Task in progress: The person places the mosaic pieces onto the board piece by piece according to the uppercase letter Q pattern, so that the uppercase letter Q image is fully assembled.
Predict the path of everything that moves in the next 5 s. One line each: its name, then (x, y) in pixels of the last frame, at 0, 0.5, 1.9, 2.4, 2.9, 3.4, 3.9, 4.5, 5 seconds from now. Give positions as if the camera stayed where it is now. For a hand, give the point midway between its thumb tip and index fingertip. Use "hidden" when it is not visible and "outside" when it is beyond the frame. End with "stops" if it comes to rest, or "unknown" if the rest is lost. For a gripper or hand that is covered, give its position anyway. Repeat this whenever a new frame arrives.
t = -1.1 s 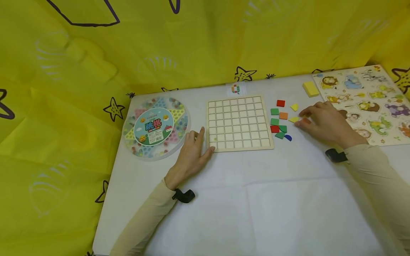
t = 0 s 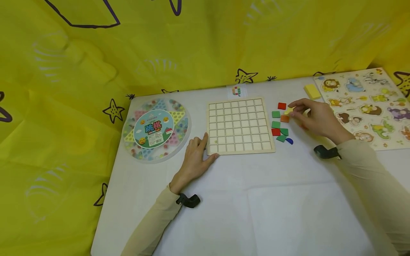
yellow quarter-circle mosaic piece: (288, 111) (263, 107) (228, 111) stops
right hand: (294, 111) (268, 107) (232, 111) (233, 110) (233, 110) (244, 106) (274, 101) (284, 107) (280, 101)

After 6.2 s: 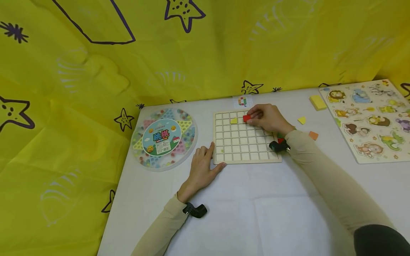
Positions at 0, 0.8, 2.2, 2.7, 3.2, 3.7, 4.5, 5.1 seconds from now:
yellow quarter-circle mosaic piece: hidden hidden hidden (302, 119) (299, 118) (293, 113) (254, 115) (249, 119)
right hand: (251, 119) (246, 120) (287, 114) (307, 120) (303, 120) (297, 114) (257, 115) (251, 120)

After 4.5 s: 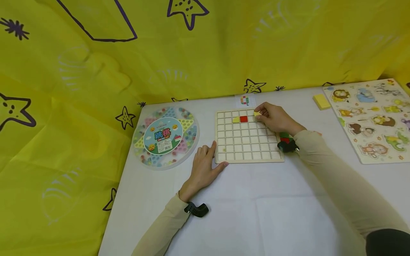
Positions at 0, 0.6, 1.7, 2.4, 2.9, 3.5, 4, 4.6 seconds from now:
green square mosaic piece: (285, 124) (285, 124) (285, 124) (285, 124) (285, 124) (282, 122) (270, 121) (257, 121)
right hand: (259, 114) (254, 119) (257, 116) (286, 121) (289, 125) (287, 120) (275, 118) (261, 121)

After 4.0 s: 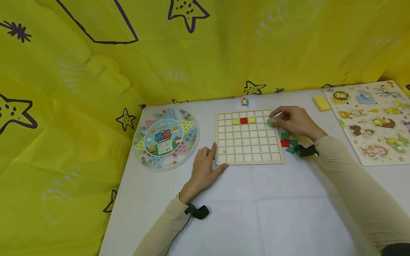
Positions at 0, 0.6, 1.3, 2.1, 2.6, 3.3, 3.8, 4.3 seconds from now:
green square mosaic piece: (270, 122) (257, 123) (253, 126) stops
green square mosaic piece: (285, 136) (285, 136) (285, 136) (285, 136) (284, 135) (280, 124) (268, 123) (256, 131)
right hand: (275, 119) (262, 123) (258, 126) (267, 123) (284, 135) (283, 123) (272, 124) (261, 132)

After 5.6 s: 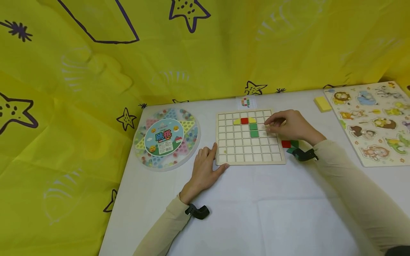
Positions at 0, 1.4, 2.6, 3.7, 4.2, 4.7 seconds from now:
orange square mosaic piece: hidden (292, 128) (248, 124) (237, 128) stops
right hand: (270, 129) (295, 126) (253, 125) (243, 128) (243, 127) (267, 125)

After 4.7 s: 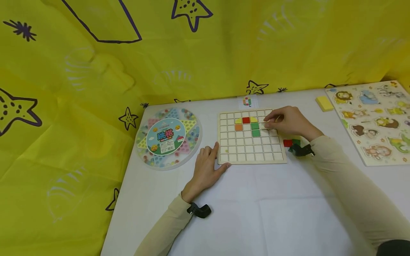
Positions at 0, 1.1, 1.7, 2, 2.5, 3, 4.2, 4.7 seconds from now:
orange square mosaic piece: hidden (318, 136) (313, 130) (298, 128) (271, 128) (251, 131) (240, 135) (240, 134)
right hand: (269, 124) (320, 137) (315, 130) (300, 127) (275, 128) (255, 132) (244, 135) (245, 134)

